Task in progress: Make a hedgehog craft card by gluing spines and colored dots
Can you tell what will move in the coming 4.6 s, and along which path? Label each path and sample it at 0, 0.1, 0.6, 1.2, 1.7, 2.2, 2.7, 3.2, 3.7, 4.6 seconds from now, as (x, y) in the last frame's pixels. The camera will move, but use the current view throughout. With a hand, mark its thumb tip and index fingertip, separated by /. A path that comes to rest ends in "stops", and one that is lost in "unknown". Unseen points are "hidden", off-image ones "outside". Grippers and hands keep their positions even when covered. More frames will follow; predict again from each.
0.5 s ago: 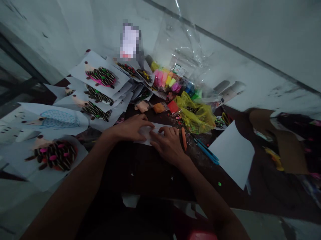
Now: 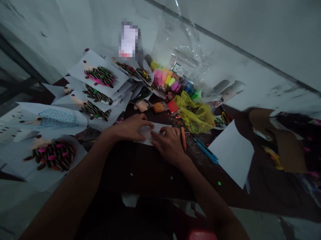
left hand: (143, 138)/(154, 128) (143, 137)/(154, 127) (142, 137)/(152, 126) (138, 136)/(150, 124) (138, 136)/(150, 124) (138, 136)/(150, 124) (139, 134)/(150, 124) (140, 137)/(151, 125) (141, 126)/(150, 123) (137, 123)/(148, 122)
right hand: (152, 141)/(151, 133) (151, 141)/(151, 133) (152, 143)/(151, 135) (151, 145)/(150, 139) (150, 146)/(149, 141) (152, 144)/(151, 137) (152, 141)/(152, 134) (151, 141)/(150, 133) (151, 142)/(150, 132) (142, 144)/(142, 134)

